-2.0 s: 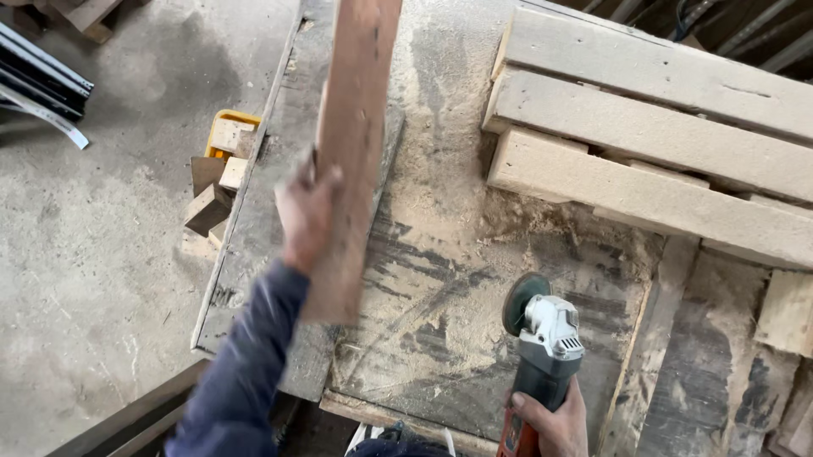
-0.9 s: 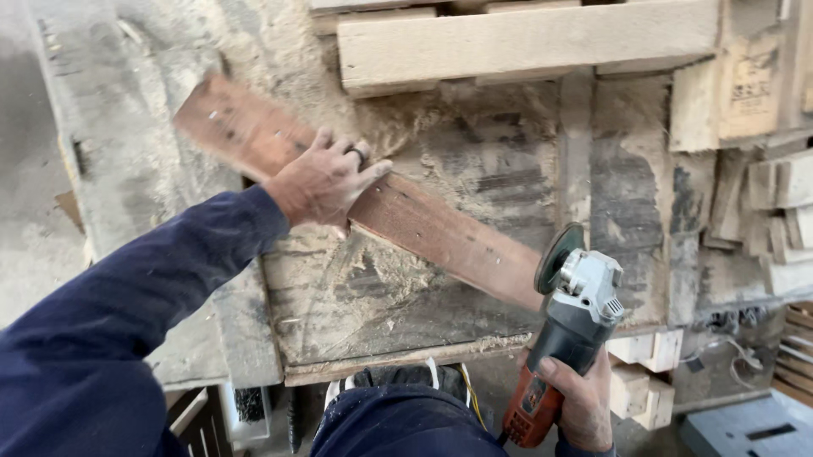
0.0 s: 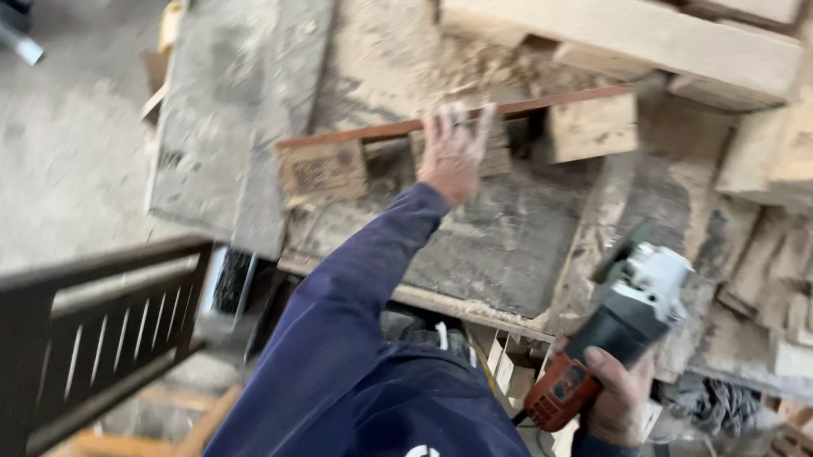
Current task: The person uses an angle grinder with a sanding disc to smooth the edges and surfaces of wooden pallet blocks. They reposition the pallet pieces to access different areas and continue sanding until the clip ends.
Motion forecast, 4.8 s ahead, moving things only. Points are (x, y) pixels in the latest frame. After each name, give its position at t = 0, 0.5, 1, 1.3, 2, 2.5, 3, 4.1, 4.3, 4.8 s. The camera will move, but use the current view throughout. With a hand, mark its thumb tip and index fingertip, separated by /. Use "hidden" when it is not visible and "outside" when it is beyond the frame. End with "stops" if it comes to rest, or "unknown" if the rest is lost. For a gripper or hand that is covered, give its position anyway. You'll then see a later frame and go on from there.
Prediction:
angle grinder with sanding disc: (614, 330) (604, 312) (584, 290) (573, 277) (561, 299) (619, 298) (643, 296) (739, 390) (761, 408) (708, 342)
reddish pallet board with three wooden blocks: (460, 143) (470, 156) (461, 181) (471, 180) (471, 180) (497, 177) (506, 161) (485, 192) (493, 195) (475, 195)
left hand: (467, 165)/(482, 99) (490, 178)/(503, 112) (514, 206)/(499, 152) (330, 209)/(332, 204) (302, 82)/(322, 112) (512, 231)/(509, 132) (508, 201)/(518, 125) (619, 193)/(633, 112) (622, 204)/(644, 122) (653, 309)/(633, 290)
right hand: (593, 348)/(591, 318) (591, 331)/(586, 307) (566, 306)/(557, 291) (558, 303)/(548, 282) (548, 315)/(541, 290) (597, 322)/(591, 294) (637, 323)/(621, 303) (726, 406)/(704, 381) (744, 420)/(717, 395) (686, 361)/(698, 321)

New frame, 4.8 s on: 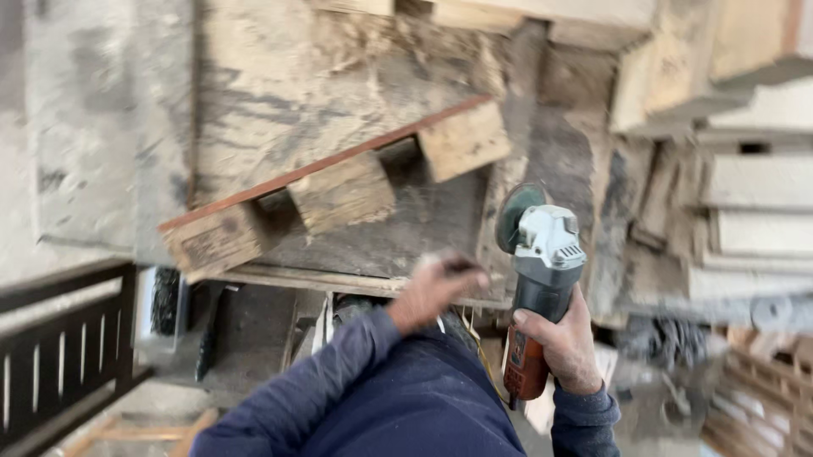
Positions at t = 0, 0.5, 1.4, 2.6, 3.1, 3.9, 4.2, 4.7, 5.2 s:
angle grinder with sanding disc: (540, 292) (353, 269) (250, 213) (212, 290) (234, 274) (182, 292) (232, 271) (282, 253) (205, 283)
left hand: (488, 271)/(482, 256) (359, 265)/(363, 250) (298, 319)/(228, 270) (195, 279)/(232, 265) (222, 267)/(252, 249) (171, 281)/(213, 264) (221, 260)/(250, 246) (278, 244)/(299, 238) (198, 270)/(230, 257)
right hand: (519, 314)/(536, 275) (376, 319)/(372, 255) (263, 264)/(272, 234) (238, 351)/(243, 287) (249, 339)/(260, 274) (200, 351)/(206, 285) (243, 332)/(257, 267) (292, 315)/(308, 255) (227, 338)/(235, 274)

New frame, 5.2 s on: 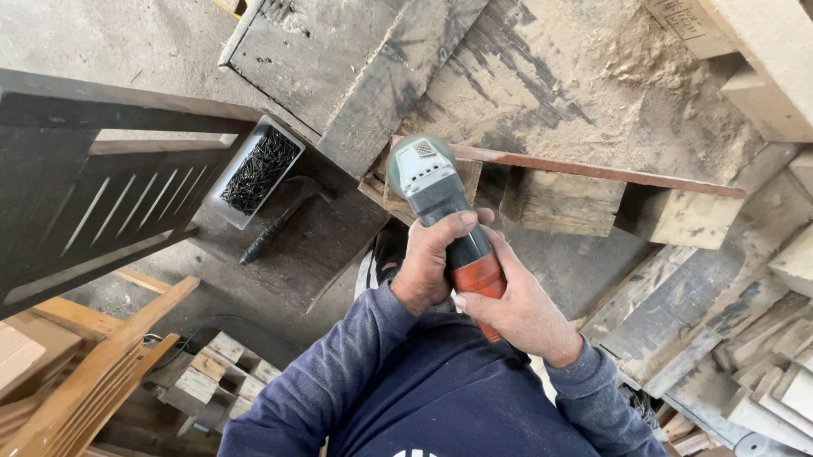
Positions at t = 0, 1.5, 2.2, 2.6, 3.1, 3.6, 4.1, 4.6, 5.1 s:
angle grinder with sanding disc: (451, 228) (463, 259) (475, 245) (482, 246) (490, 255) (486, 236) (472, 253) (453, 252) (443, 239)
left hand: (470, 221)/(481, 216) (482, 245)/(481, 233) (495, 237)/(494, 229) (502, 234)/(499, 226) (515, 243)/(511, 234) (508, 243)/(506, 236) (494, 242)/(492, 231) (472, 237)/(473, 223) (463, 242)/(466, 229)
right hand: (463, 302)/(473, 233) (472, 318)/(482, 254) (482, 312)/(493, 257) (484, 309)/(497, 254) (489, 315)/(507, 263) (486, 315)/(502, 262) (477, 314)/(492, 256) (466, 312)/(472, 249) (466, 320)/(468, 254)

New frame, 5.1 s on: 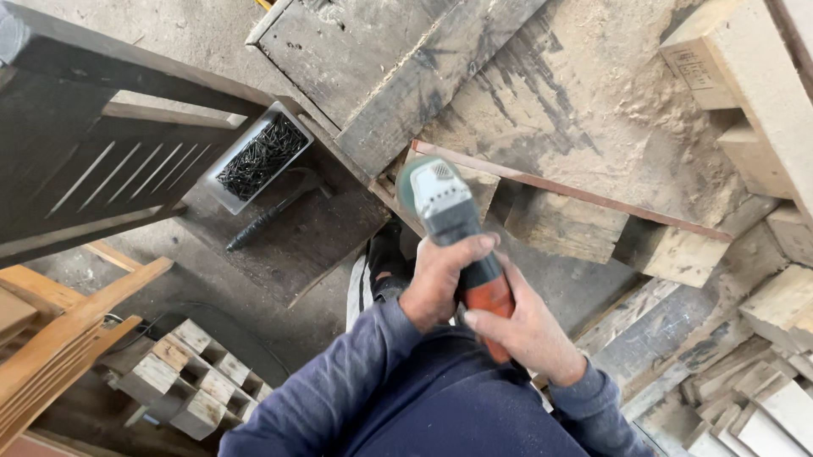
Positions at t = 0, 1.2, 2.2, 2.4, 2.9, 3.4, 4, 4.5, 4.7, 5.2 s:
angle grinder with sanding disc: (462, 248) (471, 247) (503, 269) (511, 267) (532, 274) (447, 239) (523, 259) (537, 272) (518, 262) (501, 265)
left hand: (484, 253)/(486, 243) (492, 256)/(495, 245) (523, 271)/(521, 253) (533, 270)/(529, 252) (556, 280)/(555, 266) (465, 236)/(472, 226) (545, 260)/(542, 245) (560, 272)/(558, 262) (538, 264)/(538, 255) (529, 279)/(523, 270)
right hand: (472, 330)/(482, 267) (488, 332)/(491, 267) (509, 336)/(520, 277) (514, 335)/(527, 279) (522, 341)/(546, 286) (457, 312)/(472, 244) (518, 323)/(540, 268) (526, 334)/(551, 279) (509, 331)/(530, 279) (486, 345)/(511, 293)

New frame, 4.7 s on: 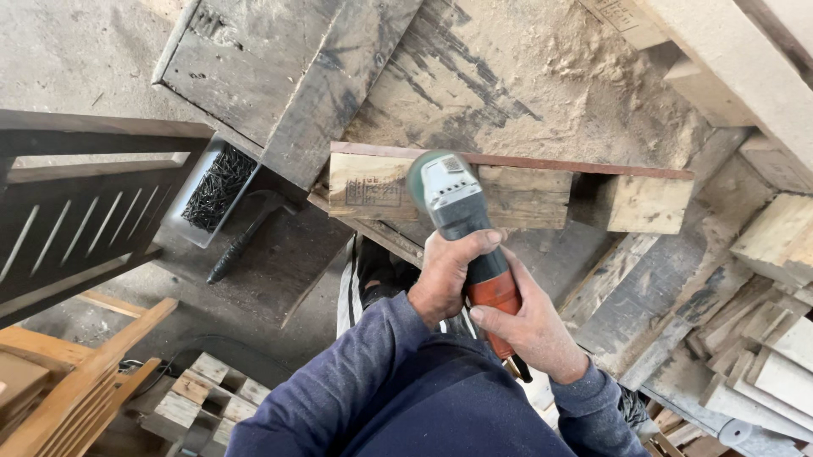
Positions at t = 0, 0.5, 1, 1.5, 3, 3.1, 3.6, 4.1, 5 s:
angle grinder with sanding disc: (471, 242) (454, 251) (448, 292) (452, 273) (443, 290) (440, 269) (455, 295) (420, 291) (445, 312)
left hand: (489, 240)/(490, 230) (478, 260)/(474, 251) (469, 280)/(467, 261) (474, 276)/(470, 264) (459, 277)/(461, 262) (460, 277)/(463, 263) (472, 282)/(469, 268) (436, 292)/(439, 276) (462, 316)/(460, 294)
right hand: (476, 314)/(491, 254) (458, 335)/(476, 274) (452, 347)/(467, 287) (456, 346)/(468, 294) (454, 347)/(466, 285) (454, 345)/(466, 283) (462, 354)/(475, 290) (441, 361)/(448, 289) (462, 376)/(468, 307)

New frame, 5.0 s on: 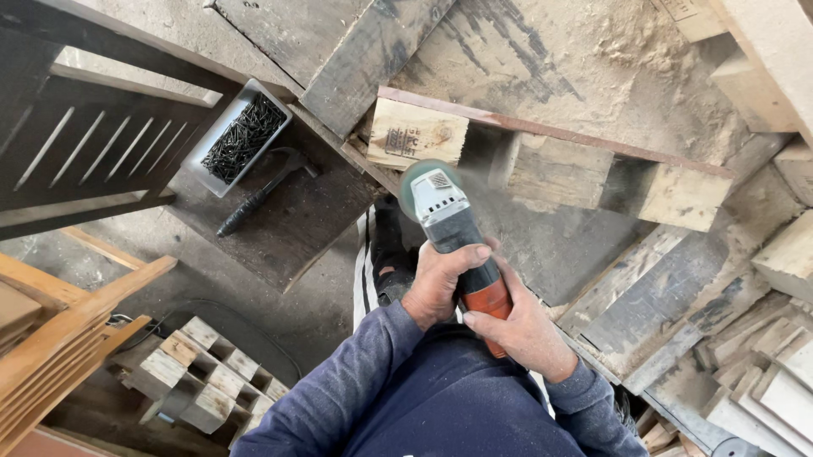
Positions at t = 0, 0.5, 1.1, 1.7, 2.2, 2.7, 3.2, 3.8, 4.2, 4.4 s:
angle grinder with sanding disc: (462, 253) (489, 252) (434, 227) (473, 241) (474, 241) (477, 239) (483, 251) (460, 218) (408, 205) (417, 199)
left hand: (481, 253)/(480, 237) (512, 254)/(508, 237) (453, 224)/(457, 212) (497, 244)/(495, 231) (498, 241)/(499, 232) (504, 233)/(499, 221) (512, 245)/(503, 232) (478, 213)/(480, 204) (423, 198)/(430, 191) (430, 193)/(438, 185)
right hand: (469, 319)/(485, 257) (484, 316)/(508, 262) (441, 298)/(457, 231) (467, 307)/(492, 251) (471, 308)/(494, 254) (471, 300)/(487, 254) (480, 312)/(488, 267) (462, 286)/(482, 228) (422, 275)/(428, 211) (428, 269)/(439, 206)

